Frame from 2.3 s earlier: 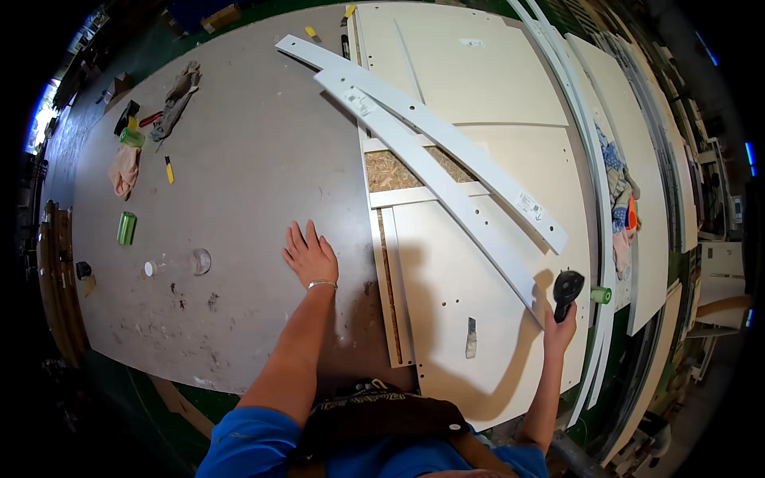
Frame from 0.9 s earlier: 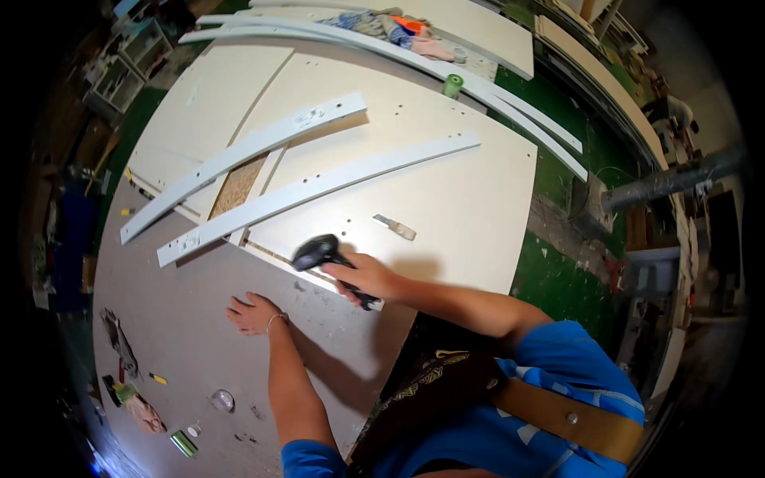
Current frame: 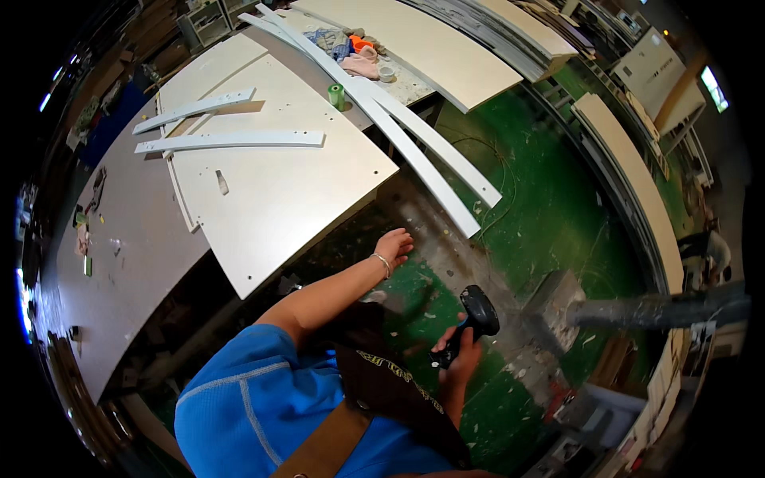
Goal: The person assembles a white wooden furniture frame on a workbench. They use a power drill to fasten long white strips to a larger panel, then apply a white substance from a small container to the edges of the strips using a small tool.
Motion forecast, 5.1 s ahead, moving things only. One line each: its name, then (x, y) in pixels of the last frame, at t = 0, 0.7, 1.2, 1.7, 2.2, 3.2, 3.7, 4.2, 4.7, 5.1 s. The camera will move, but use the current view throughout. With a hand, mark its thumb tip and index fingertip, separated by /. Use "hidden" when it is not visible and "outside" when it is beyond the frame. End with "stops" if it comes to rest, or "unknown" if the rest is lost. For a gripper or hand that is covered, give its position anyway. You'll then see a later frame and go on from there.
black handheld barcode scanner: (472, 320) (569, 250) (588, 189) (534, 113) (424, 64) (393, 64) (425, 70) (425, 61) (371, 34) (340, 47)
long white wooden strip: (371, 91) (371, 91) (371, 91) (371, 91) (371, 91) (371, 91) (347, 109) (374, 128) (374, 146) (384, 147)
long narrow white wooden strip: (362, 100) (356, 120) (365, 135) (384, 136) (383, 106) (371, 96) (370, 66) stops
left hand: (407, 233)/(405, 229) (430, 188)/(442, 190) (438, 194)/(439, 202) (459, 191)/(447, 201) (467, 193)/(455, 206) (440, 225)/(444, 230) (447, 178)/(417, 165) (515, 258)/(493, 270) (519, 272)/(505, 286) (547, 280)/(542, 295)
right hand: (470, 328)/(462, 315) (571, 254)/(557, 254) (586, 189)/(575, 191) (532, 112)/(518, 123) (409, 68)/(407, 83) (376, 73)/(378, 88) (413, 78)/(415, 92) (412, 70)/(412, 86) (357, 37)/(358, 51) (325, 49)/(327, 62)

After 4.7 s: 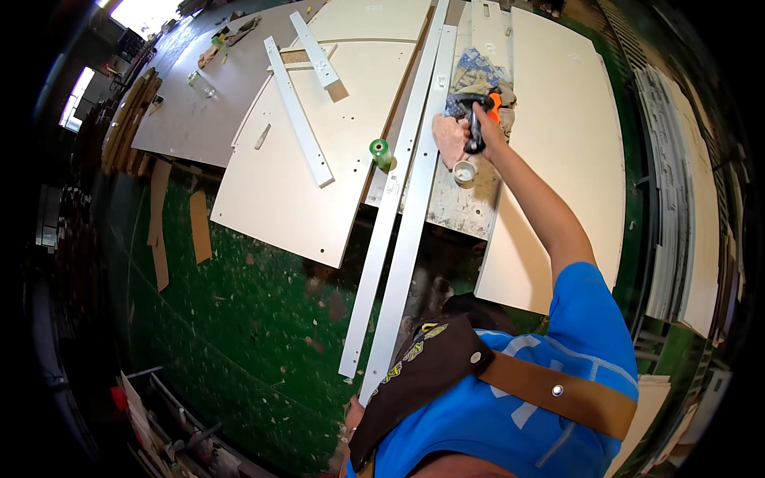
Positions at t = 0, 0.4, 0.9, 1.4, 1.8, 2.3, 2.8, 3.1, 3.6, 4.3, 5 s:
black handheld barcode scanner: (472, 116) (457, 97) (464, 102) (463, 99) (505, 91) (536, 149) stops
long white wooden strip: (414, 215) (418, 225) (417, 231) (402, 237) (393, 257) (391, 300) (365, 357) (355, 350) (303, 324) (223, 288) (188, 215)
left hand: (368, 410)/(352, 402) (369, 438)/(355, 436) (369, 436)/(356, 435) (359, 434)/(342, 430) (351, 437)/(333, 431) (374, 435)/(350, 427) (329, 415)/(314, 403) (313, 426)/(302, 411) (262, 406)/(250, 394) (186, 327)/(180, 314) (141, 220)/(144, 210)
right hand: (475, 103)/(466, 118) (457, 85)/(452, 99) (462, 89)/(459, 105) (460, 87)/(456, 105) (494, 95)/(507, 100) (498, 154)/(502, 144) (387, 252)/(383, 263) (368, 286)/(366, 290) (314, 307)/(314, 306) (214, 236)/(219, 223) (237, 193)/(246, 190)

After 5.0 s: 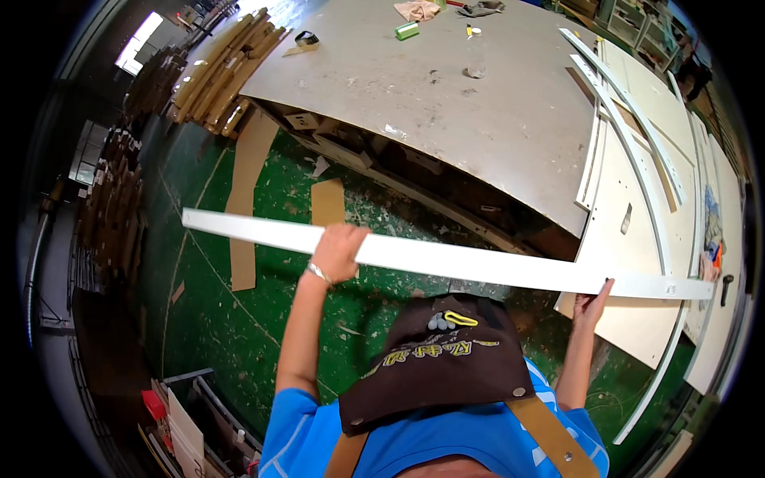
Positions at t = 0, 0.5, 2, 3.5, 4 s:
long white wooden strip: (460, 262) (472, 193) (522, 191) (474, 164) (450, 143)
small putty knife: (626, 219) (626, 219) (634, 290) (579, 217) (521, 174)
left hand: (351, 251)/(365, 233) (343, 119)/(351, 117) (468, 159)/(480, 142) (398, 123)/(407, 102) (393, 119)/(402, 99)
right hand: (611, 279)/(602, 270) (509, 213)/(499, 213) (629, 296)/(633, 298) (573, 230)/(578, 220) (519, 191)/(524, 179)

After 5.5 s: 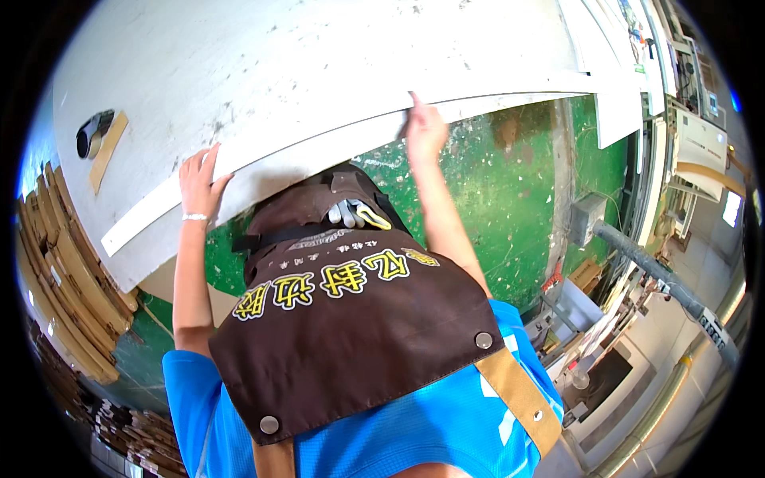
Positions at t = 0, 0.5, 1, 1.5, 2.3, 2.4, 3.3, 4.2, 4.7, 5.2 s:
long white wooden strip: (317, 121) (307, 122) (275, 140) (244, 146) (168, 195) (171, 195) (232, 142) (416, 85) (493, 79) (485, 81)
small putty knife: (414, 99) (311, 126) (250, 155) (185, 189) (137, 233) (149, 223) (265, 299) (407, 238) (549, 119) (568, 86)
left hand: (227, 175)/(216, 144) (130, 237)/(116, 231) (113, 229)/(111, 223) (113, 225)/(115, 222) (115, 216)/(121, 213) (115, 213)/(121, 209) (192, 208)/(186, 171) unknown
right hand: (418, 111)/(413, 96) (333, 133)/(325, 124) (257, 166)/(248, 152) (199, 194)/(192, 185) (140, 244)/(135, 233) (153, 232)/(150, 219) (263, 302)/(271, 294) (403, 240)/(414, 231) (544, 127)/(552, 120) (568, 94)/(569, 83)

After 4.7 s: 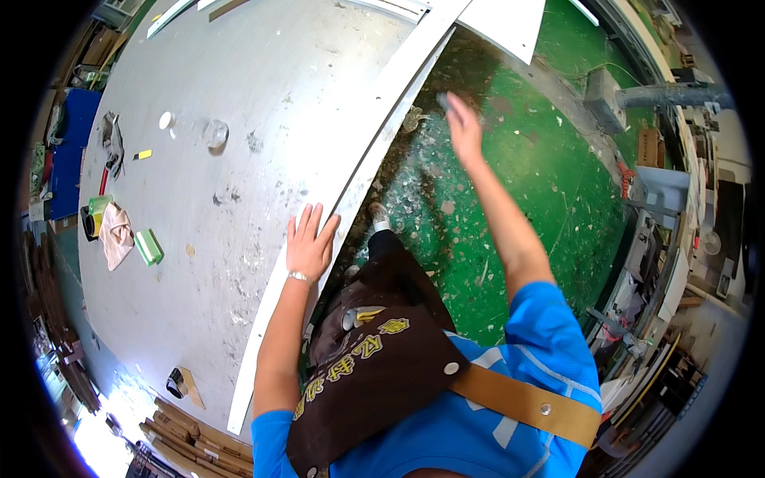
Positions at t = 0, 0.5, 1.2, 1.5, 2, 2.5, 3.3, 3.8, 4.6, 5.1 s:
long white wooden strip: (349, 149) (351, 158) (343, 172) (341, 169) (342, 176) (338, 185) (340, 202) (358, 153) (370, 152) (370, 152)
small putty knife: (445, 103) (424, 49) (381, 105) (440, 61) (424, 99) (439, 71) (446, 126) (383, 185) (435, 107) outside
left hand: (330, 235)/(331, 214) (330, 245)/(326, 221) (288, 283)/(267, 268) (285, 283)/(266, 269) (284, 287)/(265, 273) (284, 288)/(266, 275) (295, 281)/(275, 267) (291, 274)/(276, 262) (294, 192)/(283, 177) outside
right hand: (447, 116)/(448, 100) (434, 56)/(421, 47) (399, 111)/(381, 107) (428, 62)/(432, 70) (409, 89)/(414, 99) (415, 76)/(418, 82) (426, 133)/(435, 139) (367, 189)/(364, 188) (426, 99)/(424, 100) outside

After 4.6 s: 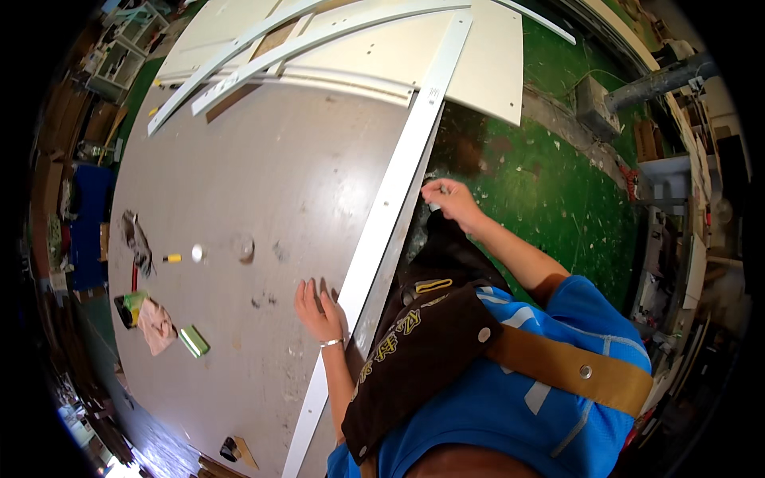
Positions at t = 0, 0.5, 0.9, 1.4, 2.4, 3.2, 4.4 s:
small putty knife: (436, 198) (502, 11) outside outside hidden (447, 258) (410, 304)
small round container of white filler: hidden outside outside outside (479, 126) (405, 296) (364, 315)
left hand: (323, 294)/(311, 282) (397, 68)/(398, 52) (414, 55)/(409, 41) (417, 57)/(412, 44) (480, 169)/(451, 144) (426, 298)/(398, 284) (380, 307)/(354, 299)
right hand: (427, 193)/(425, 192) (487, 6)/(487, 7) outside outside (482, 140)/(474, 118) (451, 272)/(442, 240) (430, 304)/(410, 297)

